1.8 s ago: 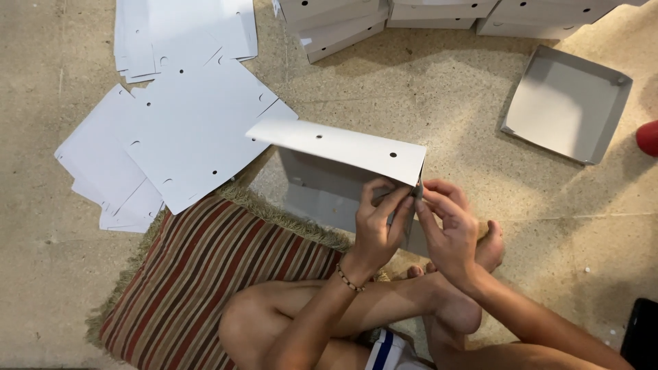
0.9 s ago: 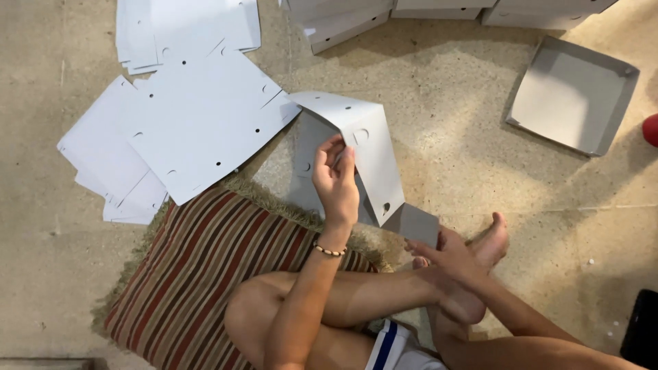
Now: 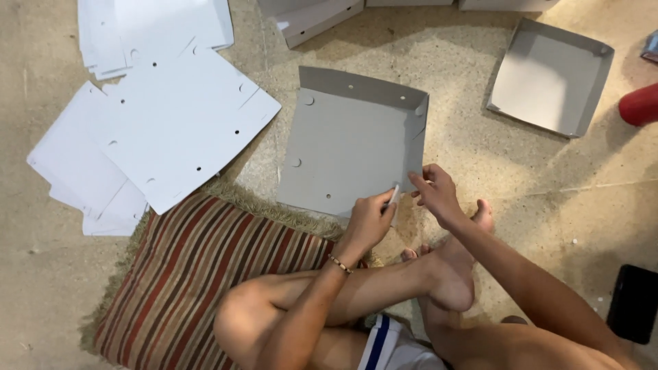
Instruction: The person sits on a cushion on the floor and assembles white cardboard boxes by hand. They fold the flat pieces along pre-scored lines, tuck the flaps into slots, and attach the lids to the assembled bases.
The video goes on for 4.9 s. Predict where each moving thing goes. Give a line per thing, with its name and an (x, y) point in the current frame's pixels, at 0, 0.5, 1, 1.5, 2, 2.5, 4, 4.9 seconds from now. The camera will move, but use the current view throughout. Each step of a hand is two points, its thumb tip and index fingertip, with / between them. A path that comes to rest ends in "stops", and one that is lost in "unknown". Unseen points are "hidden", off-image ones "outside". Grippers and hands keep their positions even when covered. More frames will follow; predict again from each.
white cardboard box base with holes: (352, 146) (348, 142) (349, 145) (349, 144) (353, 146) (355, 145) (338, 166) (384, 162)
left hand: (395, 203)/(398, 190) (383, 164)/(377, 194) (394, 183)/(391, 187) (392, 194)/(391, 179) (396, 197)/(396, 182) (406, 201)/(404, 185) (404, 209)/(399, 200) (319, 186)/(304, 147)
right hand: (410, 175)/(416, 177) (396, 199)/(396, 196) (396, 200)/(400, 201) (396, 200)/(402, 204) (399, 200)/(405, 206) (406, 200)/(410, 205) (398, 223)/(395, 216) (399, 218)/(425, 198)

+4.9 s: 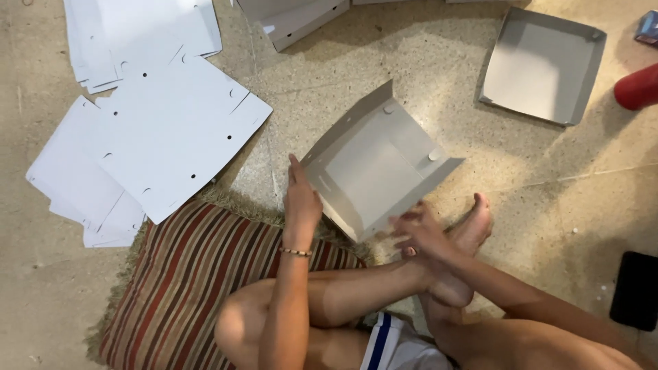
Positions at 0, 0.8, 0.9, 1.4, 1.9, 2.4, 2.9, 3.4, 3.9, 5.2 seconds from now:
white cardboard box base with holes: (375, 164) (375, 170) (375, 176) (377, 174) (355, 160) (352, 165) (349, 162) (345, 167) (374, 193) (359, 207)
left hand: (311, 193)/(294, 154) (414, 198)/(408, 179) (424, 212)/(416, 186) (412, 212)/(401, 183) (417, 207)/(399, 172) (418, 205)/(403, 166) (417, 205)/(400, 168) (416, 208)/(393, 171) (430, 242)/(425, 205) (397, 189)/(395, 176)
right hand: (394, 219)/(420, 198) (404, 200)/(402, 173) (412, 199)/(403, 180) (428, 197)/(441, 177) (422, 196)/(426, 178) (418, 191)/(425, 178) (415, 196)/(422, 183) (415, 195)/(410, 194) (420, 167)/(424, 164) (413, 177)/(413, 175)

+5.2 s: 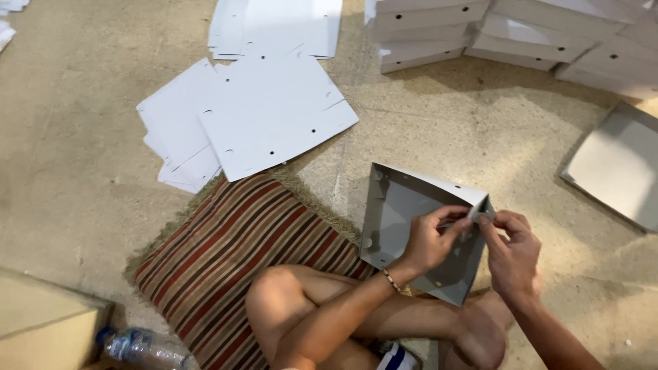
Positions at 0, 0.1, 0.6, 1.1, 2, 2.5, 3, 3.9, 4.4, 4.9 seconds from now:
white cardboard box base with holes: (422, 228) (422, 227) (430, 225) (430, 222) (418, 231) (422, 232) (421, 224) (431, 218) (436, 210) (434, 206)
left hand: (471, 223)/(470, 211) (467, 219)/(468, 209) (468, 217)/(468, 209) (468, 218)/(469, 209) (472, 228)/(471, 217) (480, 237)/(476, 221) (473, 228)/(469, 221) (472, 225)/(472, 223) (475, 229)/(474, 223) (476, 221)/(476, 215)
right hand: (484, 218)/(483, 217) (483, 218)/(486, 219) (484, 214)/(485, 218) (486, 215)/(485, 217) (482, 221)/(483, 221) (486, 224)/(483, 225) (482, 223)/(483, 223) (491, 226)/(492, 230) (480, 227)/(483, 226) (484, 227)/(487, 219)

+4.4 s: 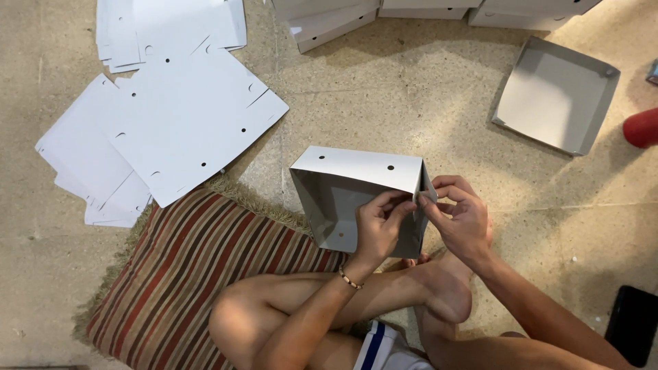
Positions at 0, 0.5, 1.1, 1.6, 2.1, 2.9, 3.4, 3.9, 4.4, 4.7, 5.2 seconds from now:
white cardboard box base with holes: (360, 200) (356, 198) (354, 185) (354, 185) (354, 185) (354, 185) (354, 185) (354, 185) (354, 185) (354, 185) (375, 207)
white cardboard box lid: (556, 96) (556, 96) (556, 96) (520, 132) (489, 159) (366, 184) (389, 187) (366, 168) (364, 181) (372, 171) (380, 163)
left hand: (413, 202)/(412, 196) (411, 195)/(411, 188) (408, 193)/(397, 164) (321, 204)/(316, 186) (359, 217)/(345, 165) (324, 178)/(332, 166) (350, 202)/(337, 185) (322, 176)/(313, 168) (334, 206)/(315, 207) (338, 199)/(321, 200) (334, 188)/(325, 189)
right hand: (419, 198)/(422, 196) (422, 197)/(423, 188) (420, 209)/(429, 166) (506, 169)/(500, 171) (629, 121)/(621, 138) (423, 153)/(420, 164) (449, 143)/(448, 152) (419, 128)/(426, 135) (416, 174)/(425, 181) (424, 199)/(430, 197) (425, 203)/(432, 197)

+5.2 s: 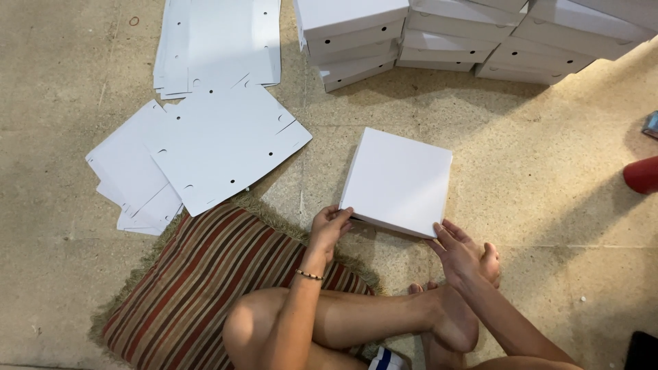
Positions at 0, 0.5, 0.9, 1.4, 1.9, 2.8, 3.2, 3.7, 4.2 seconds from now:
white cardboard box base with holes: (393, 214) (394, 212) (397, 213) (397, 211) (397, 211) (395, 204) (394, 192) (388, 201) (404, 236)
white cardboard box lid: (397, 182) (399, 178) (402, 175) (402, 174) (402, 172) (403, 172) (395, 159) (401, 175) (412, 232)
left hand: (352, 206)/(342, 208) (349, 199)/(347, 208) (353, 200)/(351, 208) (351, 200)/(348, 206) (351, 199)/(348, 204) (352, 196)/(349, 196) (350, 193)/(349, 191) (345, 186)/(342, 185) (362, 188)/(363, 183)
right hand: (436, 225)/(442, 222) (436, 222)/(439, 227) (442, 219)/(449, 224) (445, 222)/(449, 222) (443, 221)/(447, 220) (443, 226)/(446, 219) (425, 221)/(449, 193) (443, 166)/(463, 139) (422, 213)/(437, 206)

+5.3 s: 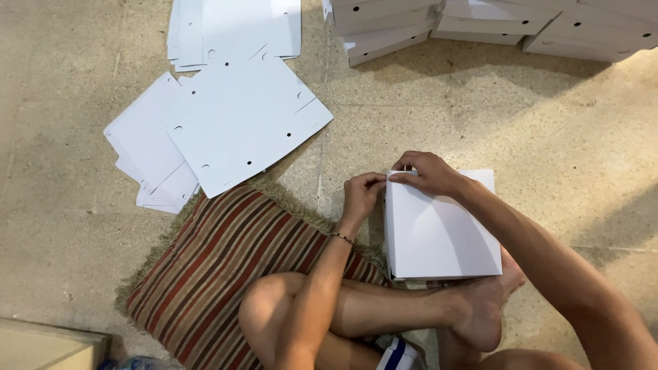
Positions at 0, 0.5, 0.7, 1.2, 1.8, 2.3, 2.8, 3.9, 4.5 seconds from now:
white cardboard box base with holes: (439, 228) (439, 230) (440, 228) (441, 214) (437, 198) (419, 223) (426, 234) (425, 229) (426, 226)
white cardboard box lid: (443, 224) (441, 225) (443, 225) (441, 208) (441, 189) (421, 219) (427, 231) (427, 226) (428, 223)
left hand: (385, 183)/(388, 178) (380, 183)/(384, 177) (385, 173)/(383, 169) (414, 199)/(385, 182) (385, 198)/(374, 180) (375, 184)/(365, 173) (382, 182)/(375, 170) (381, 178)/(379, 185) (382, 175)/(375, 173)
right hand: (389, 178)/(393, 173) (383, 183)/(389, 176) (386, 181)/(395, 171) (468, 195)/(492, 177) (450, 220)/(491, 206) (460, 227)/(480, 233) (382, 182)/(393, 178) (376, 171)/(379, 171) (380, 166)/(382, 161)

